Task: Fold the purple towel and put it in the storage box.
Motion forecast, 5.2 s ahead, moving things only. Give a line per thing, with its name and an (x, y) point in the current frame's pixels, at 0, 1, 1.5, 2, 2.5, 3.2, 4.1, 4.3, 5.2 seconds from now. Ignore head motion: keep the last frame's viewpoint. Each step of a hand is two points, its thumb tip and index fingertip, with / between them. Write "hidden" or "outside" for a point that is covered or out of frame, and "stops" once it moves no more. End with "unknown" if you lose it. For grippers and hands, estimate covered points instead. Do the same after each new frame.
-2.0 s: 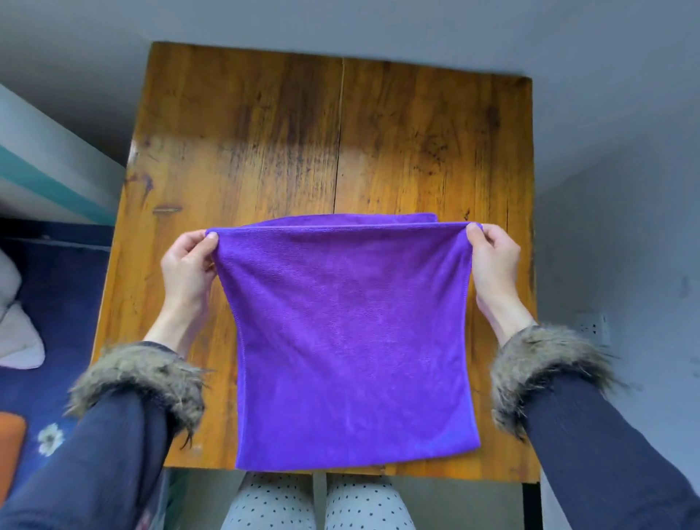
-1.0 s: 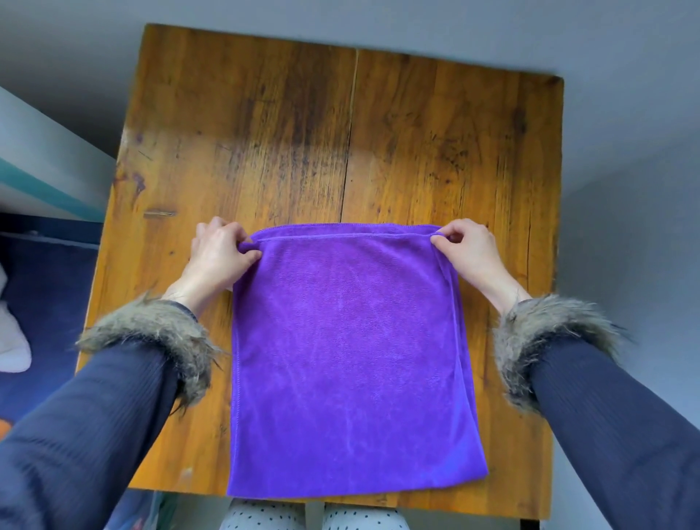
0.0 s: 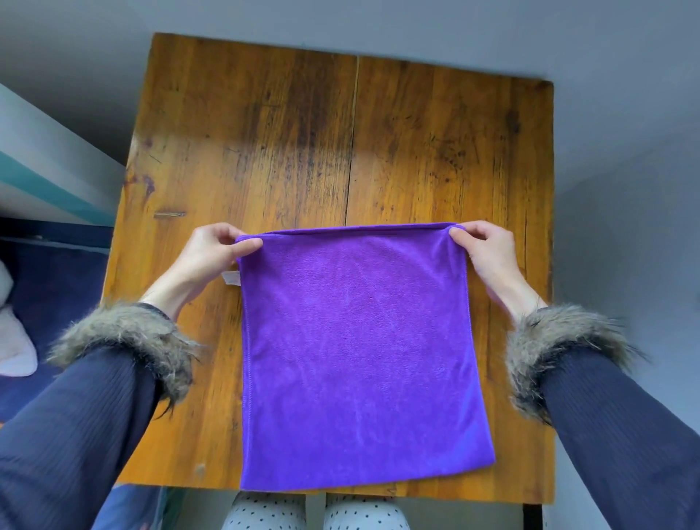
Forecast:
purple towel: (361, 354) (365, 104) (335, 121) outside (326, 222) (326, 314) (335, 283) stops
left hand: (262, 240)/(251, 244) outside outside outside (131, 254)/(134, 255) (179, 263)/(186, 265) (219, 204)/(206, 190) (273, 245)/(274, 215) (254, 256)/(251, 220)
right hand: (452, 229)/(448, 229) outside outside outside (531, 267)/(528, 255) (479, 298)/(477, 295) (455, 232)/(453, 235) (424, 245)/(439, 228) (405, 271)/(424, 239)

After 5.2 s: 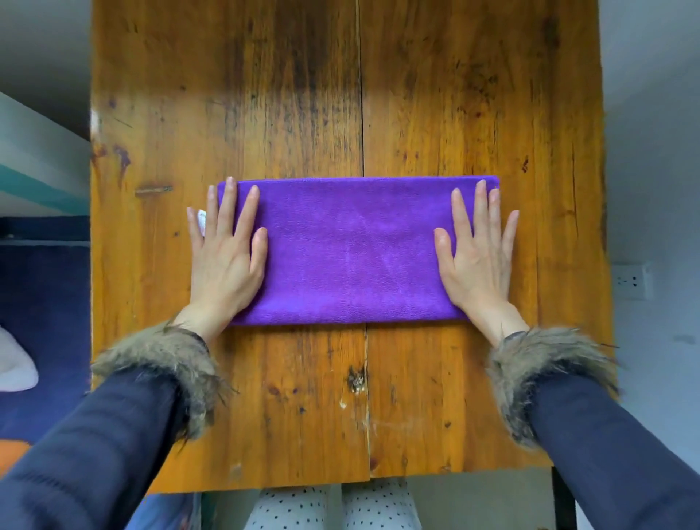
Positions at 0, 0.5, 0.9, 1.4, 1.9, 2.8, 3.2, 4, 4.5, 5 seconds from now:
purple towel: (355, 250) (364, 249) (364, 250) (364, 251) (427, 248) (438, 249) stops
left hand: (262, 229)/(251, 188) (239, 254)/(218, 259) (237, 248)/(226, 255) (249, 262)/(251, 249) (438, 252)/(428, 235) (493, 257)/(487, 237) (436, 280)/(419, 235) (443, 239)/(435, 192) (456, 245)/(447, 194) (469, 278)/(455, 214)
right hand: (440, 228)/(458, 189) (327, 261)/(337, 221) (327, 261)/(337, 222) (339, 248)/(344, 210) (491, 248)/(474, 238) (511, 241)/(491, 253) (478, 237)/(498, 236) (499, 206)/(497, 208) (495, 193)/(498, 205) (503, 200)/(504, 210)

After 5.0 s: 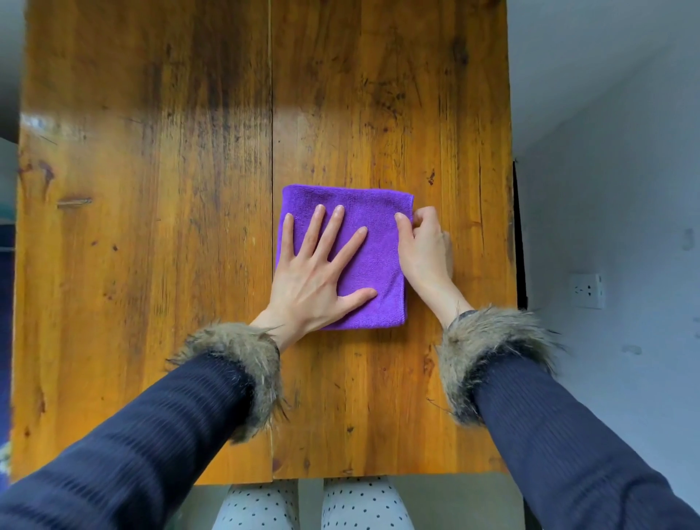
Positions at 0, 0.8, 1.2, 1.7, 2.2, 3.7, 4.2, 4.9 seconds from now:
purple towel: (345, 258) (344, 256) (343, 257) (341, 257) (339, 269) outside outside outside
left hand: (371, 286)/(358, 225) (339, 260)/(332, 214) (289, 267)/(276, 228) (299, 243)/(285, 234) (294, 262)/(287, 249) outside outside outside
right hand: (404, 212)/(411, 221) (356, 245)/(371, 206) (403, 264)/(411, 247) (388, 249)/(392, 263) (378, 259)/(381, 258) outside outside outside

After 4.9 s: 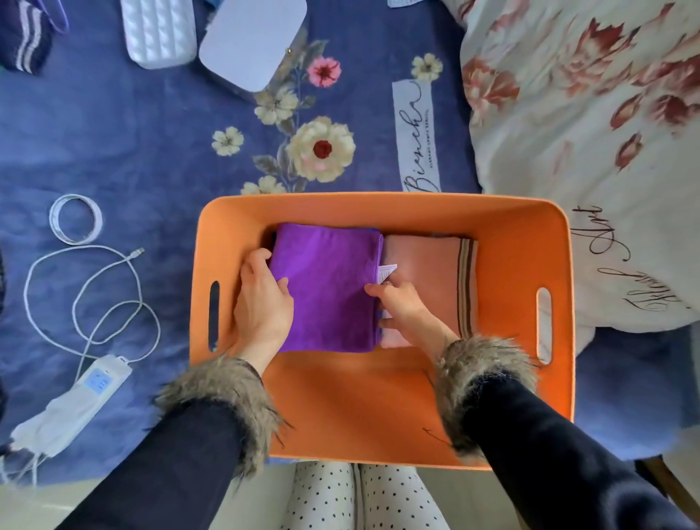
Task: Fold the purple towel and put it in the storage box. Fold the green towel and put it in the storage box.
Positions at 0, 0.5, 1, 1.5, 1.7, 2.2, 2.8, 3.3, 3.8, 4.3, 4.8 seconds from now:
purple towel: (326, 288) (326, 287) (324, 287) (313, 297) stops
left hand: (280, 276)/(266, 253) (320, 331)/(311, 251) (330, 321)/(310, 245) (372, 349)/(361, 282) (442, 430)/(436, 335) unknown
right hand: (366, 290)/(365, 279) (346, 332)/(345, 265) (349, 320)/(353, 252) (478, 385)/(517, 301) (645, 513)/outside unknown

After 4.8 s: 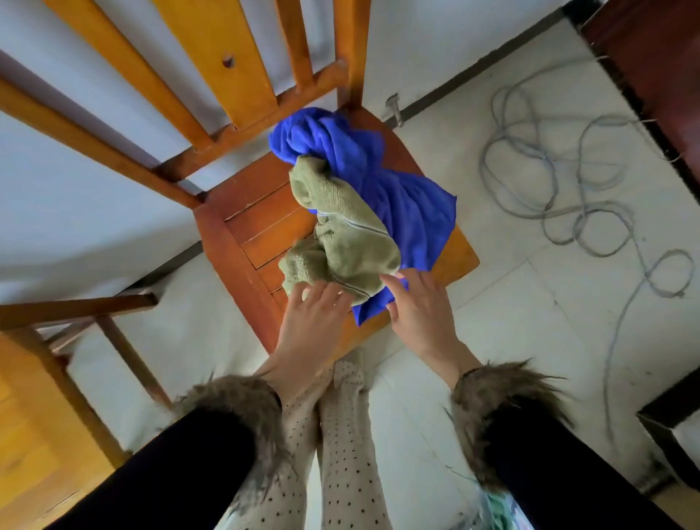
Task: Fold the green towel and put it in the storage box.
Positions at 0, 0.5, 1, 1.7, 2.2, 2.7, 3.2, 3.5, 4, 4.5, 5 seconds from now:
green towel: (341, 238) (335, 238) (120, 193) hidden hidden hidden hidden hidden hidden hidden outside
left hand: (349, 311)/(341, 308) (312, 273)/(321, 272) outside unknown
right hand: (395, 318)/(387, 287) (377, 277)/(377, 271) (68, 67)/(73, 59) unknown

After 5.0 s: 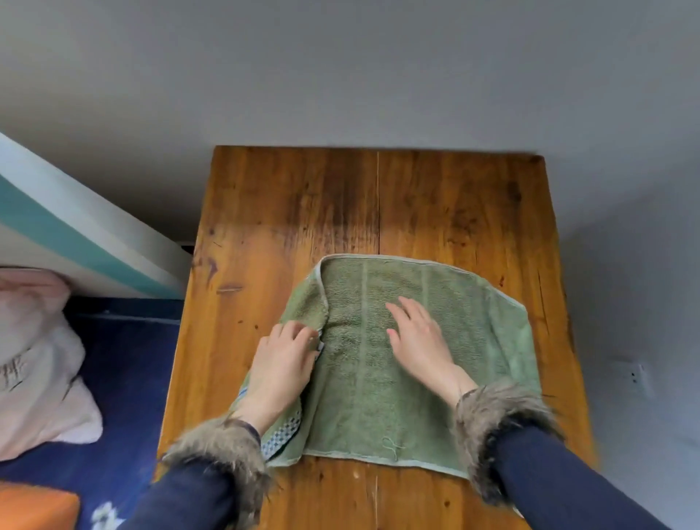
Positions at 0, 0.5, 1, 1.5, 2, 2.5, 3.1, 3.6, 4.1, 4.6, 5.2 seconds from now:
green towel: (388, 361) (361, 365) (347, 357) (332, 355) (342, 356) (345, 357) (413, 371) (406, 366) (378, 361) (375, 364) (287, 392)
left hand: (314, 355)/(313, 338) (222, 304)/(223, 297) (241, 329)/(243, 308) (211, 266)/(197, 233) (293, 366)/(285, 301) (446, 403)/(448, 350) (470, 417)/(468, 348) (468, 385)/(466, 354) (497, 383)/(482, 387) (489, 392)/(496, 395) (298, 368)/(310, 375)
right hand: (391, 324)/(389, 295) (332, 376)/(352, 325) (333, 379)/(354, 323) (332, 380)/(352, 323) (355, 389)/(388, 340) (521, 389)/(549, 385) (601, 365)/(602, 363) (574, 341)/(567, 332) (533, 356)/(539, 328) (537, 335)/(543, 353) (353, 279)/(359, 295)

